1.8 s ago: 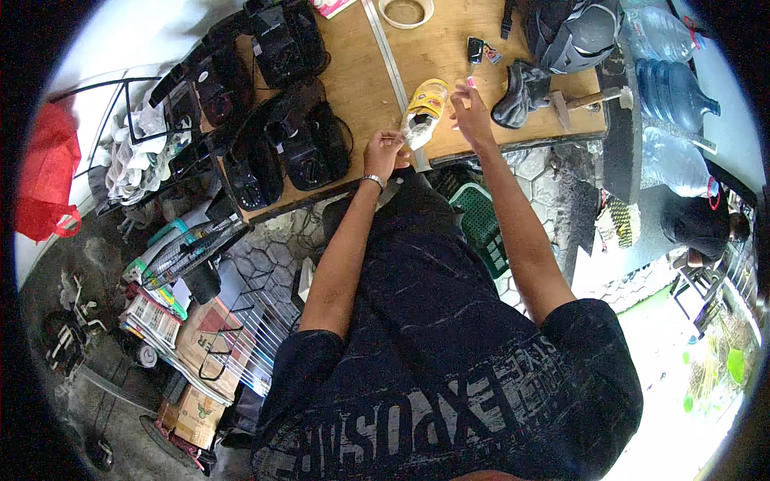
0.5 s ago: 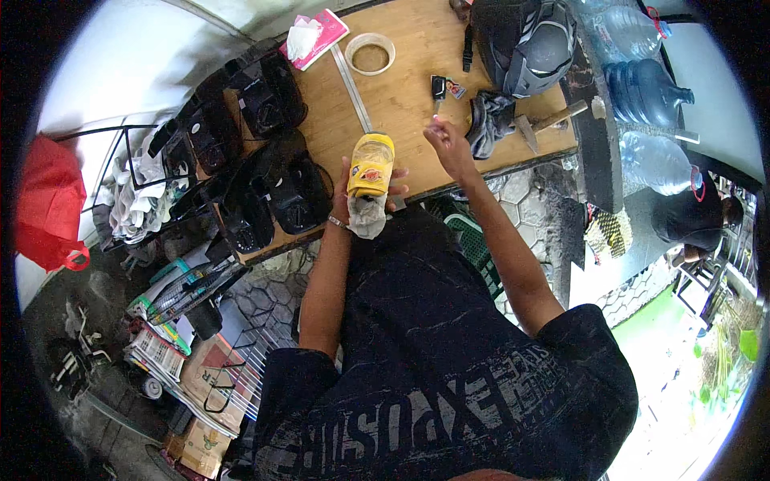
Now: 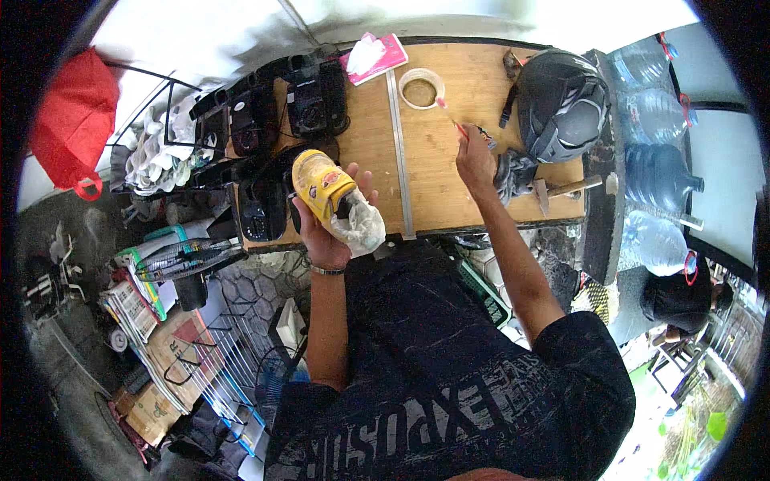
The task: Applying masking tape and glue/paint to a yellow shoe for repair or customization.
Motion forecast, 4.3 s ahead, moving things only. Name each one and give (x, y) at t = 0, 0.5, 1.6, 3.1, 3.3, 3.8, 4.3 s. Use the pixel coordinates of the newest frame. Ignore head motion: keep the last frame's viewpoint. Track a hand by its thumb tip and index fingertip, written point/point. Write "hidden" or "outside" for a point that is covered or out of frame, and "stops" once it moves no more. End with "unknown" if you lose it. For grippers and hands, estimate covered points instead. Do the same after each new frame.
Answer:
small yellow shoe: (336, 201) (262, 225) (167, 233) (154, 236) (152, 232) (152, 224) (161, 215)
red and pink toothbrush: (454, 119) (432, 97) (216, 259) (178, 252) (179, 259) (167, 262) (201, 262)
left hand: (292, 199)/(340, 167) (213, 249)/(239, 198) (140, 245)/(154, 207) (141, 238)/(150, 208) (143, 234)/(150, 205) (132, 239)/(142, 203) (138, 222)/(157, 186)
right hand: (463, 139)/(466, 129) (448, 106)/(438, 96) (243, 245)/(217, 250) (193, 258)/(183, 250) (198, 250)/(180, 249) (192, 255)/(169, 257) (217, 248)/(200, 250)

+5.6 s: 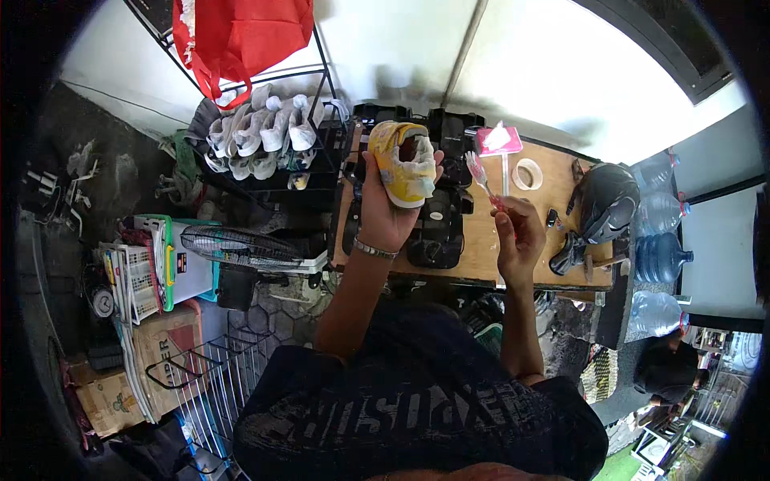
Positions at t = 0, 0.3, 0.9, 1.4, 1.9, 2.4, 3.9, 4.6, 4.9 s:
small yellow shoe: hidden (407, 166) (406, 175) (432, 183) (495, 177) (516, 235) (505, 245) stops
red and pink toothbrush: (485, 184) (444, 213) (458, 223) (476, 253) (558, 191) (546, 237) (536, 241) (534, 247) (534, 247)
right hand: (502, 212)/(502, 200) (477, 223)/(475, 213) (490, 228)/(488, 218) (504, 232)/(500, 227) (569, 208)/(568, 197) (541, 250)/(542, 245) (534, 247)/(531, 245) (481, 277)/(479, 281) (469, 280)/(467, 286)

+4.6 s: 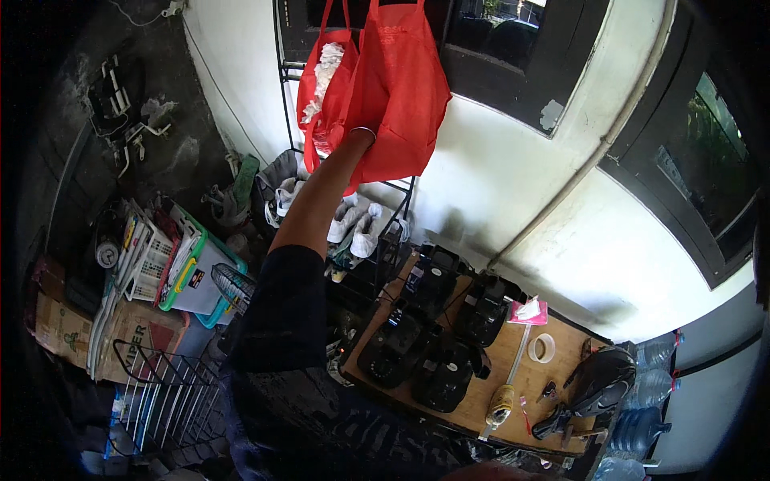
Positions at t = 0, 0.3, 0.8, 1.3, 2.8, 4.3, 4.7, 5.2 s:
white tissue piece: hidden hidden (426, 265) (429, 364) (441, 365) (453, 396) (453, 396) (508, 413)
left hand: (373, 131)/(374, 129) (370, 95)/(367, 93) (413, 239)/(424, 228) (422, 315)/(426, 316) (434, 364)/(436, 358) (448, 392)/(449, 382) (442, 384)/(445, 369) (358, 73)/(354, 67)
right hand: (468, 425)/(465, 427) (457, 425)/(453, 429) (453, 356)/(452, 344) (454, 345)/(447, 344) (441, 369)/(424, 378) (443, 393)/(436, 382) (454, 385)/(445, 375) (504, 401)/(488, 407)

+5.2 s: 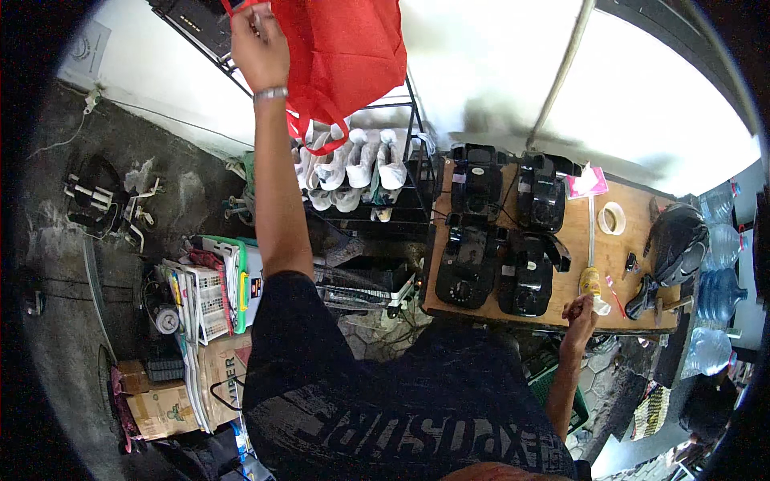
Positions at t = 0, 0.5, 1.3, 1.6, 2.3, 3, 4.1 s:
white tissue piece: (600, 307) (561, 306) (608, 313) (610, 321) (586, 308) (585, 306) (593, 301)
left hand: (282, 21)/(274, 19) (521, 208)/(525, 187) (605, 308)/(603, 305) (610, 318)/(606, 311) (583, 319)/(578, 314) (585, 313)/(582, 301) (592, 299)/(594, 289)
right hand: (593, 293)/(578, 304) (547, 306)/(536, 328) (624, 305)/(616, 300) (618, 321)/(610, 311) (590, 307)/(588, 309) (587, 297)/(588, 299) (594, 301)/(597, 293)

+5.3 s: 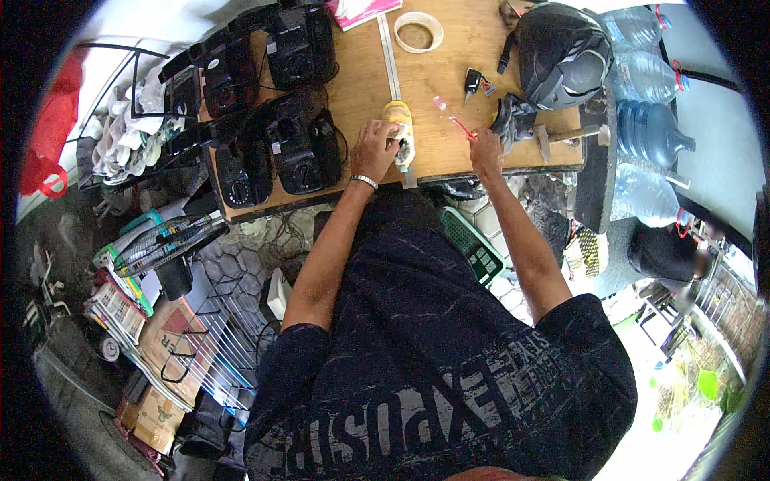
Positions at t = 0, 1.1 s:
red and pink toothbrush: (457, 121) (434, 136)

